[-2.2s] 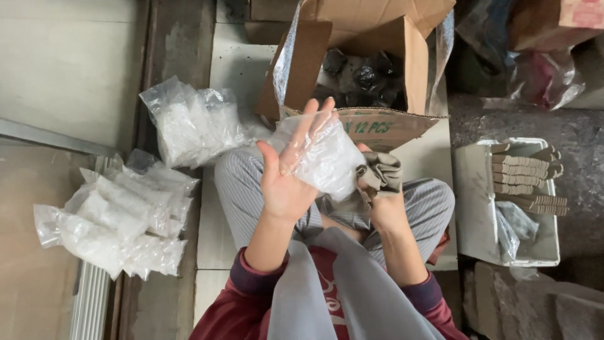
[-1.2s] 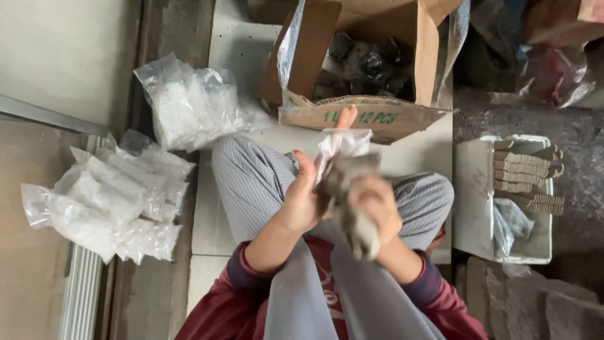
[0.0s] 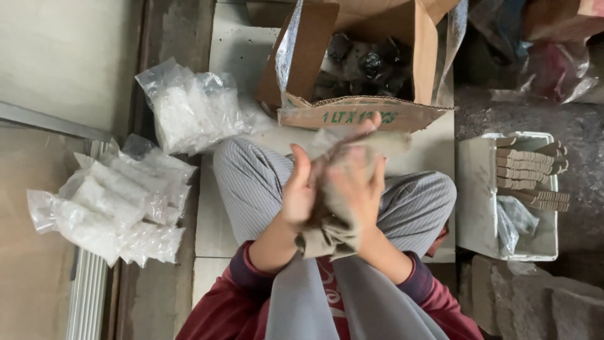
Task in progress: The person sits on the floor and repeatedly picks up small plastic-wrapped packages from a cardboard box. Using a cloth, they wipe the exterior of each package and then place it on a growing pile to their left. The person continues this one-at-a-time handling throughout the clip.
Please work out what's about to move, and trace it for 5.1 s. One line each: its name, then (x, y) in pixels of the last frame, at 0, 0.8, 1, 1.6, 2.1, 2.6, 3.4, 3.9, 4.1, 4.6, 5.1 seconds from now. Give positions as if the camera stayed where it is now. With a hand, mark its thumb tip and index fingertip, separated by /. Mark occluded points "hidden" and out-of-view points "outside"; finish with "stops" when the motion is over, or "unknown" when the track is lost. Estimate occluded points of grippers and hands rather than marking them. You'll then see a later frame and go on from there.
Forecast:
clear plastic packet of white granules: (328, 146) (319, 145) (313, 149) (302, 146) (296, 152) (304, 163) (311, 155) (336, 129) (321, 138) stops
khaki wiping cloth: (336, 212) (383, 173) (384, 173) (402, 172) (345, 195) (359, 192) (379, 172) (339, 184) (404, 213) (342, 179) (336, 195)
left hand: (287, 138)/(364, 118) (240, 137)/(291, 91) (331, 157)/(321, 119) (292, 135)/(283, 111) (310, 157)/(291, 125) (317, 170)/(292, 136) (347, 166)/(327, 134) (303, 149)/(338, 143) (287, 134)/(322, 107) (312, 161)/(320, 139) (293, 132)/(314, 105)
right hand: (324, 202)/(337, 172) (368, 165)/(375, 152) (380, 167)/(385, 153) (417, 173)/(408, 153) (345, 176)/(356, 155) (375, 162)/(372, 165) (392, 146)/(393, 136) (346, 233)/(336, 212) (408, 232)/(437, 215) (342, 165)/(325, 118) (341, 193)/(343, 155)

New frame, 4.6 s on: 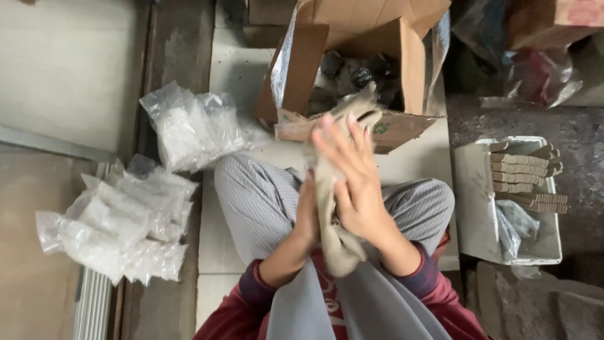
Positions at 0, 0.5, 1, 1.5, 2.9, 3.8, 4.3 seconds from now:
clear plastic packet of white granules: (315, 152) (314, 151) (349, 131) (342, 142) (311, 136) (314, 129) (299, 118)
khaki wiping cloth: (335, 189) (332, 206) (329, 194) (339, 209) (347, 199) (335, 154) (301, 164)
left hand: (309, 175)/(315, 153) (287, 147)/(307, 121) (303, 165)/(336, 153) (277, 165)/(315, 143) (292, 151)/(304, 149) (310, 158)/(335, 146) (294, 157)/(318, 143)
right hand: (334, 176)/(316, 133) (337, 203)/(337, 167) (310, 200)/(296, 160) (322, 235)/(318, 206) (349, 186)/(344, 181) (325, 190)/(330, 150) (301, 204)/(291, 173)

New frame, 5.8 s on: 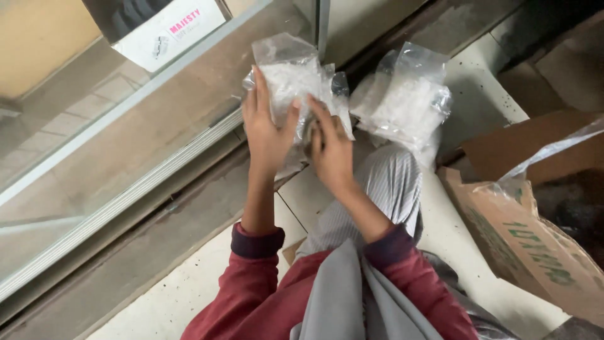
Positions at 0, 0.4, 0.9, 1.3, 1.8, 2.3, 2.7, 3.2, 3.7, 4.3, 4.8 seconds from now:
clear plastic packet of white granules: (289, 83) (292, 99) (270, 87) stops
khaki wiping cloth: (314, 138) (336, 145) (446, 265) (504, 321) (583, 326) (532, 228) (532, 228) (532, 228) (532, 228) (549, 265) (572, 317)
clear plastic packet of white granules: hidden hidden hidden hidden hidden hidden hidden hidden hidden (547, 200) outside
open cardboard box: (545, 212) (545, 212) (545, 212) (545, 212) (545, 216) (556, 212) (555, 214) (555, 215) (558, 214) (569, 208) (575, 213)
left hand: (298, 105)/(261, 74) (294, 103)/(264, 75) (417, 150)/(426, 136) (558, 247)/(587, 238) (549, 261)/(554, 267) (559, 252)/(559, 259) (556, 252)/(555, 261) (556, 252)/(553, 261) (556, 250)/(553, 261) (548, 250)/(567, 261) outside
right hand: (317, 125)/(314, 100) (336, 141)/(326, 116) (488, 275)/(467, 264) (560, 327)/(561, 311) outside (489, 194)/(478, 178) (480, 197)/(476, 172) (481, 199)/(474, 176) (477, 191)/(470, 180) (554, 218)/(575, 212) outside

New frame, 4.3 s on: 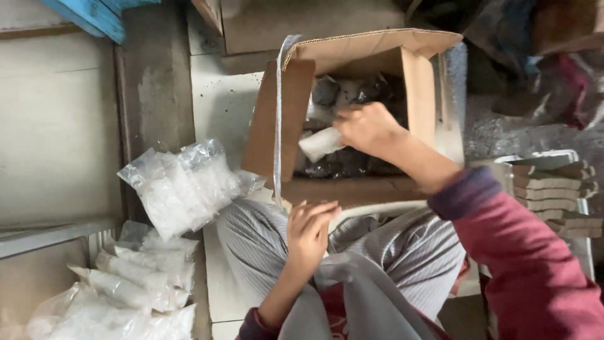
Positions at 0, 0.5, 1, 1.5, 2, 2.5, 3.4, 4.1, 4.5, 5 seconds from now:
khaki wiping cloth: (380, 169) (400, 220) (365, 236) (380, 252) (385, 238) (382, 240) (385, 207) (368, 187) (392, 213) (376, 226)
clear plastic packet of white granules: (322, 143) (343, 222) (344, 291) (339, 269) (423, 228) (438, 238) (385, 190) (405, 215) (433, 221) (398, 237)
left hand: (328, 213)/(341, 211) (338, 254)/(328, 206) (308, 266)/(350, 247) (304, 256)/(352, 234) (344, 245)/(342, 223) (369, 239)/(401, 251) (402, 280)/(418, 253) (396, 278)/(391, 234) (416, 301)/(425, 266) (403, 265)/(398, 223)
right hand: (340, 146)/(342, 131) (373, 240)/(381, 230) (390, 329)/(367, 279) outside/(374, 298) (438, 240)/(416, 205) (472, 246)/(428, 205) (409, 221)/(380, 199) (407, 245)/(388, 216) (436, 258)/(408, 228) (414, 270)/(405, 239)

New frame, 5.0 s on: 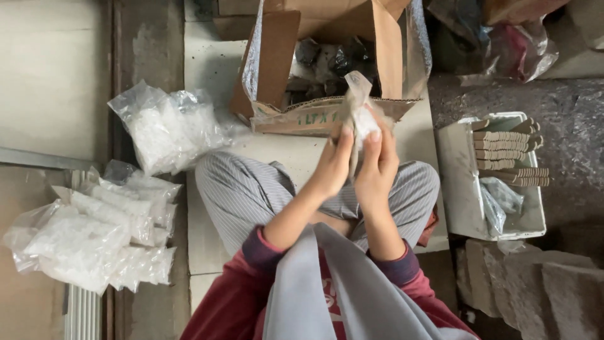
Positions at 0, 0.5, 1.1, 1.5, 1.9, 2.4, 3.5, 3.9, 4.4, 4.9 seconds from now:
khaki wiping cloth: (349, 142) (361, 136) (346, 156) (392, 151) (301, 137) (392, 128) (349, 159) (365, 159) (374, 173) (386, 195)
clear plastic packet of white granules: (362, 113) (322, 135) (306, 153) (302, 140) (310, 147) (321, 156) (323, 165) (323, 165) (325, 190) (313, 189)
left hand: (367, 140)/(365, 112) (330, 143)/(321, 127) (281, 124)/(298, 125) (299, 130)/(300, 127) (320, 147)/(314, 142) (323, 146)/(323, 141) (324, 149)/(324, 141) (308, 186)/(333, 140) (338, 202)/(345, 192) (335, 178)/(329, 195)
right hand: (374, 133)/(368, 112) (377, 139)/(358, 118) (350, 167)/(342, 175) (402, 141)/(415, 118) (329, 134)/(318, 130) (407, 113)/(407, 118) (343, 167)/(336, 147) (342, 169)/(348, 174) (355, 193)/(364, 199) (373, 204)/(382, 204)

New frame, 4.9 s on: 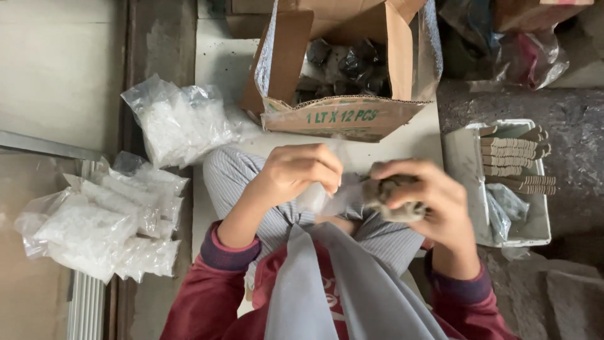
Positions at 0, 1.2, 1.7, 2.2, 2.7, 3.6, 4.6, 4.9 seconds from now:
khaki wiping cloth: (394, 196) (358, 189) (358, 170) (353, 171) (349, 180) (364, 183) (361, 190) (362, 189)
left hand: (345, 177)/(339, 194) (328, 149)/(326, 163) (325, 144)/(326, 145) (326, 155)/(323, 166) (331, 153)/(316, 169) (344, 147)/(332, 153) (344, 149)/(332, 166) (342, 145)/(326, 167)
right hand: (381, 204)/(390, 205) (346, 203)/(346, 187) (340, 166)/(344, 129) (339, 159)/(331, 117) (343, 154)/(336, 116) (347, 191)/(346, 137) (342, 216)/(338, 140) (342, 202)/(342, 143)

